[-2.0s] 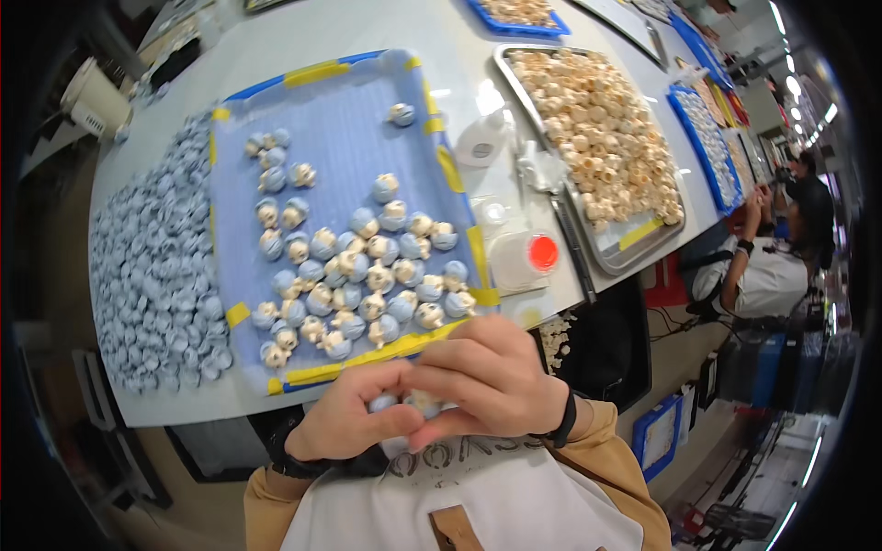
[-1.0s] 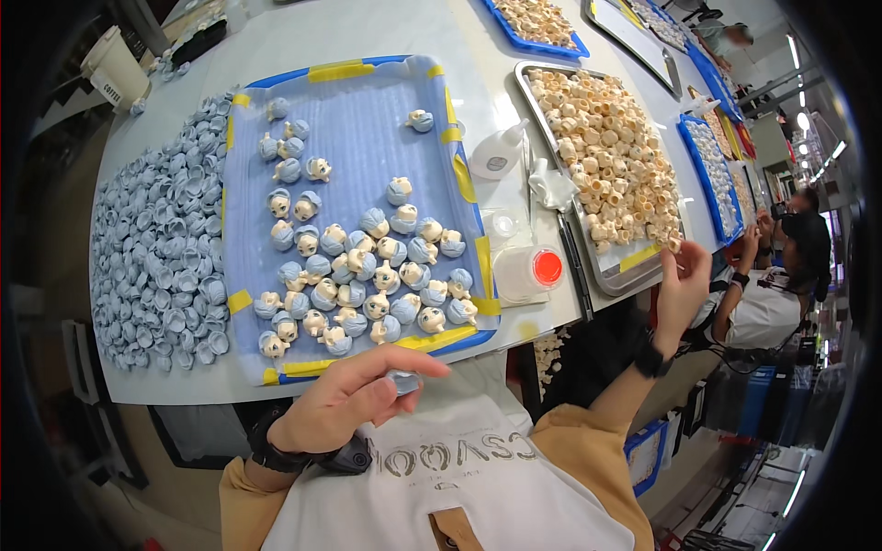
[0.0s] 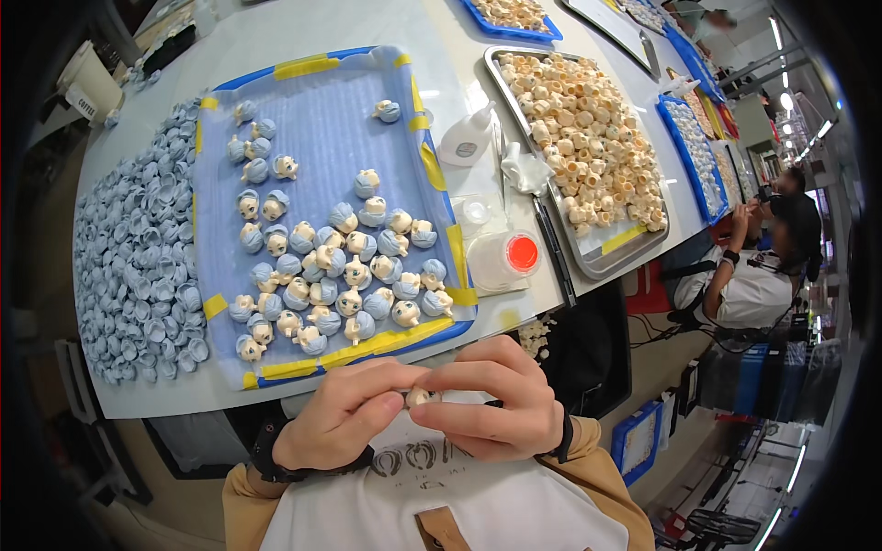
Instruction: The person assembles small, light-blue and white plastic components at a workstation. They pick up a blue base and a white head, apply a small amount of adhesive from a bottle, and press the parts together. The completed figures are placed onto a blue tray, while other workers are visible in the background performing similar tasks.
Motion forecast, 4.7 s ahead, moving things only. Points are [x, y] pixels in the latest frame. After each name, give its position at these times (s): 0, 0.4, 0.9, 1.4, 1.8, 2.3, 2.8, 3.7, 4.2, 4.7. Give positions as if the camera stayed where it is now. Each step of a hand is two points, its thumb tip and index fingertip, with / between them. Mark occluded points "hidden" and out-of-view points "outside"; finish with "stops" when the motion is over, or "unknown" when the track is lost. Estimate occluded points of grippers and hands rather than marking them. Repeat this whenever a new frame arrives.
white doll head: [418, 398] [555, 268] [530, 255] [435, 390] [393, 392] hidden hidden [330, 214] [240, 97] [240, 97]
light-blue hair shell: [391, 392] [397, 379] [383, 386] [400, 384] [395, 386] [398, 383] [391, 388] [340, 215] hidden hidden
light-blue hair shell: [351, 404] [345, 400] [324, 397] [343, 392] hidden hidden hidden [304, 307] [359, 385] [110, 274]
left hand: [399, 400]/[431, 381] [397, 405]/[405, 357] [383, 411]/[377, 358] [391, 397]/[388, 342] [379, 365]/[408, 368] [387, 359]/[409, 377] [373, 355]/[404, 379] [309, 262]/[348, 247] [375, 410]/[389, 369] [189, 286]/[156, 246]
right hand: [436, 410]/[419, 405] [564, 283]/[567, 250] [543, 270]/[542, 246] [464, 391]/[467, 370] [432, 400]/[414, 381] [416, 413]/[402, 392] [389, 405]/[395, 361] [564, 385]/[580, 293] [641, 230]/[648, 221] [646, 288]/[661, 266]

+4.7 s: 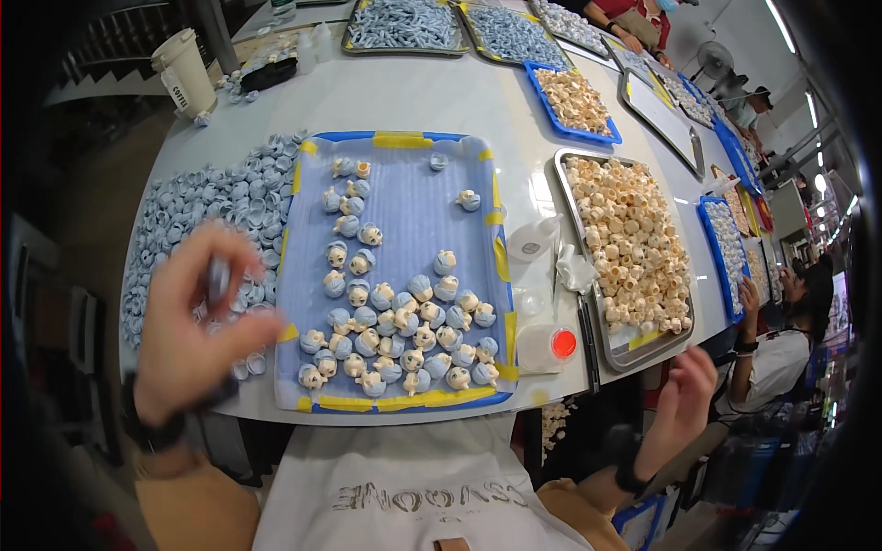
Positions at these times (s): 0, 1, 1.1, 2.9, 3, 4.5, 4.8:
light-blue hair shell: [218, 280] [443, 296] [447, 350] [416, 450] [414, 445] [442, 445] [449, 432]
white doll head: hidden [467, 334] [471, 382] [573, 345] [572, 345] [454, 445] [454, 420]
light-blue hair shell: [438, 163] [438, 163] [438, 163] [384, 444] [382, 439] [418, 436] [415, 439]
left hand: [296, 315]/[268, 271] [460, 339]/[449, 324] [472, 393]/[463, 377] [406, 477]/[400, 437] [407, 474]/[400, 433] [431, 450]/[455, 427] [434, 426]/[449, 434]
right hand: [658, 382]/[674, 364] [474, 459]/[528, 412] [469, 460]/[520, 416] [575, 356]/[581, 336] [575, 356]/[581, 337] [453, 468]/[459, 435] [439, 438]/[454, 400]

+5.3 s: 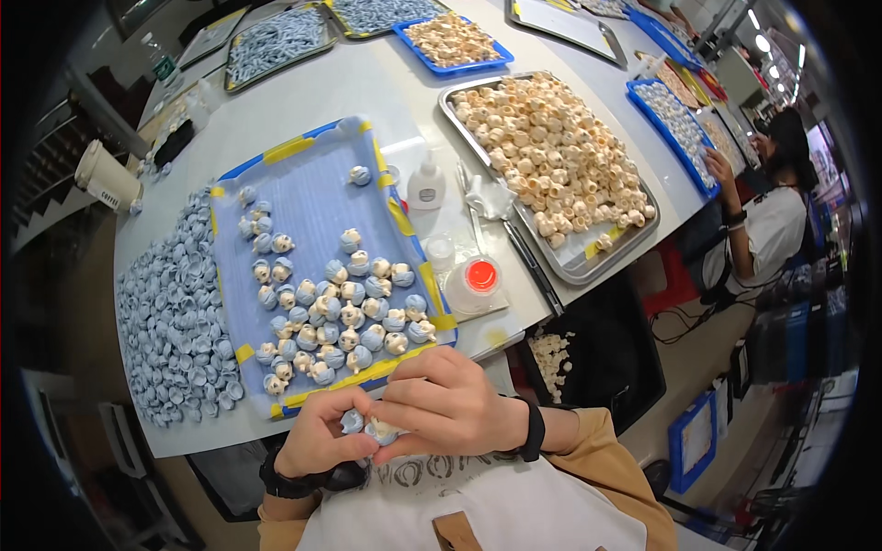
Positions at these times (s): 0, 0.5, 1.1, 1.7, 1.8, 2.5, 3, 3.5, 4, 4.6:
light-blue hair shell: [380, 433] [324, 359] [289, 176] stops
white doll head: [384, 424] [334, 360] [294, 173] stops
light-blue hair shell: [351, 422] [282, 367] [271, 352] [389, 424] [392, 423] [394, 412] [388, 392] [401, 395] [408, 402] [345, 378]
white doll head: [604, 242] [604, 242] [610, 257] [403, 415] [404, 412] [488, 274] [506, 283] [399, 395] [405, 399] [350, 381]
left hand: [379, 441]/[375, 420] [316, 382]/[314, 355] [277, 355]/[302, 330] [422, 447]/[424, 412] [416, 439]/[427, 407] [389, 434]/[399, 389] [377, 409]/[376, 368] [385, 413]/[389, 376] [392, 405]/[402, 391] [348, 388]/[344, 367]
right hand: [384, 454]/[374, 399] [578, 310]/[594, 279] [608, 271]/[619, 254] [425, 431]/[400, 425] [431, 430]/[402, 421] [502, 285]/[489, 265] [512, 297]/[515, 273] [425, 411]/[407, 388] [416, 424]/[401, 387] [506, 423]/[472, 379]

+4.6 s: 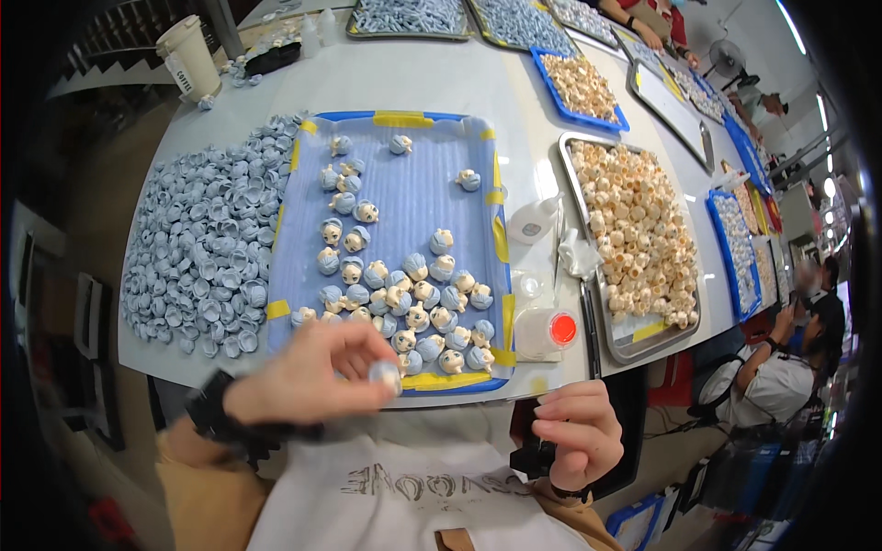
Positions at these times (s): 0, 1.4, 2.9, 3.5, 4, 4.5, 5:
light-blue hair shell: [382, 375] [416, 163] stops
white doll head: [391, 382] [413, 162] stops
white doll head: hidden hidden hidden hidden hidden [682, 315] [543, 441]
light-blue hair shell: hidden hidden hidden [287, 318] [354, 385] [379, 384] [416, 438]
left hand: [388, 389]/[390, 365] [156, 331]/[139, 303] [385, 463]/[410, 445] [260, 308]/[301, 316] [327, 394]/[352, 368] [353, 381]/[395, 366] [403, 427]/[438, 413]
right hand: [560, 472]/[533, 423] [555, 436]/[538, 417] [411, 468]/[404, 452] [686, 347]/[696, 329] [675, 316]/[677, 308] [682, 317]/[685, 307] [526, 451]/[552, 440]

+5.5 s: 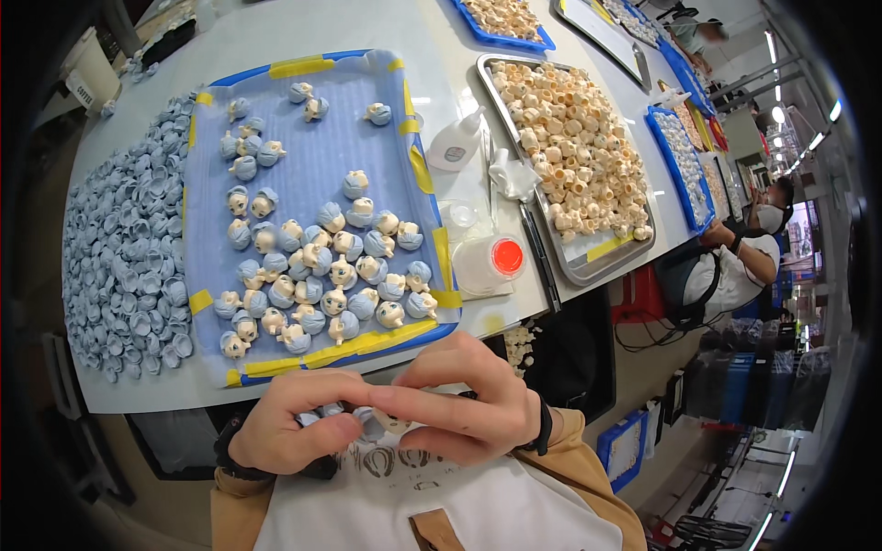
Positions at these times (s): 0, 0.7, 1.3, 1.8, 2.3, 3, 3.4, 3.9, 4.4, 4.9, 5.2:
white doll head: [394, 417] [522, 262] [529, 267] [401, 397] [392, 371] [321, 113] hidden hidden hidden hidden hidden
light-blue hair shell: [367, 420] [337, 393] [357, 388] [388, 398] [393, 386] [304, 124] [300, 91] stops
white doll head: hidden hidden hidden hidden hidden hidden [631, 235] [441, 403] [522, 260] [523, 264] [513, 324]
light-blue hair shell: hidden hidden hidden hidden hidden hidden [356, 392] [390, 392] [360, 379] [368, 370] [386, 378]
left hand: [359, 429]/[382, 407] [307, 379]/[344, 358] [356, 413]/[355, 351] [392, 423]/[378, 371] [371, 374]/[370, 377] [282, 200]/[335, 208] [344, 394]/[383, 396] [362, 381]/[403, 375] [321, 348]/[386, 365] [352, 380]/[381, 337] [361, 377]/[371, 356]
right hand: [397, 440]/[380, 398] [525, 275]/[531, 250] [529, 280]/[540, 258] [411, 419]/[399, 378] [375, 399]/[390, 346] [633, 238]/[640, 226] [630, 236]/[639, 230] [438, 409]/[445, 388] [529, 271]/[530, 243] [528, 277]/[535, 255] [491, 342]/[520, 310]

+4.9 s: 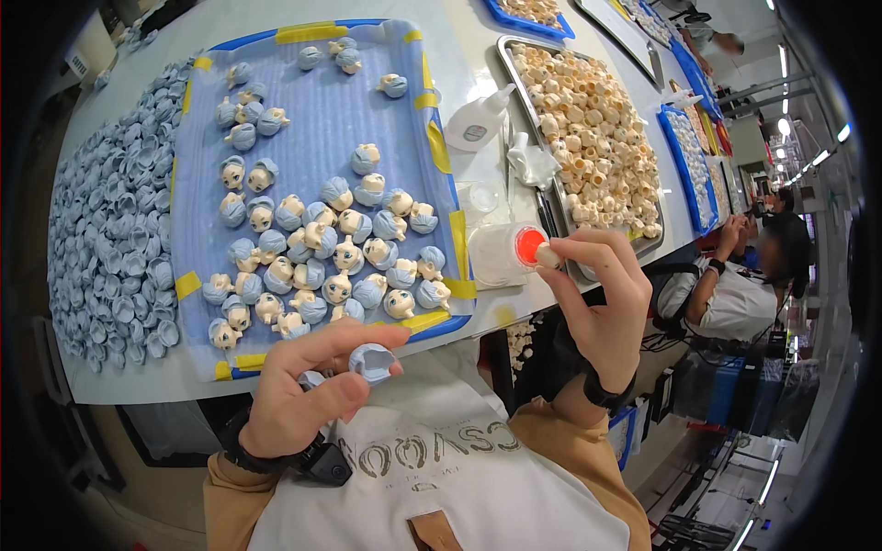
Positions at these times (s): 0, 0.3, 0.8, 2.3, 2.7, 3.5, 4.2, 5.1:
white doll head: [547, 256] [541, 320] [421, 398] [356, 102] hidden hidden hidden hidden
light-blue hair shell: [372, 362] [392, 372] [405, 381] [328, 106] [360, 91] stops
light-blue hair shell: [311, 382] [326, 374] [343, 387] [281, 355] [306, 345] [371, 376] [395, 384] [371, 348]
light-blue hair shell: hidden hidden hidden [288, 394] [305, 391] [336, 395] [359, 398] [329, 368]
white doll head: hidden hidden hidden hidden hidden hidden [425, 392] [548, 253]
left hand: [363, 380]/[393, 329] [374, 377]/[383, 351] [402, 394]/[395, 372] [264, 310]/[302, 326] [290, 324]/[327, 335] [354, 370]/[404, 357] [410, 406]/[424, 364] [353, 386]/[391, 324]
right hand: [550, 270]/[561, 247] [515, 338]/[552, 306] [434, 415]/[431, 384] outside [650, 258]/[650, 245] [661, 239]/[667, 222] [430, 423]/[436, 389] [552, 266]/[552, 239]

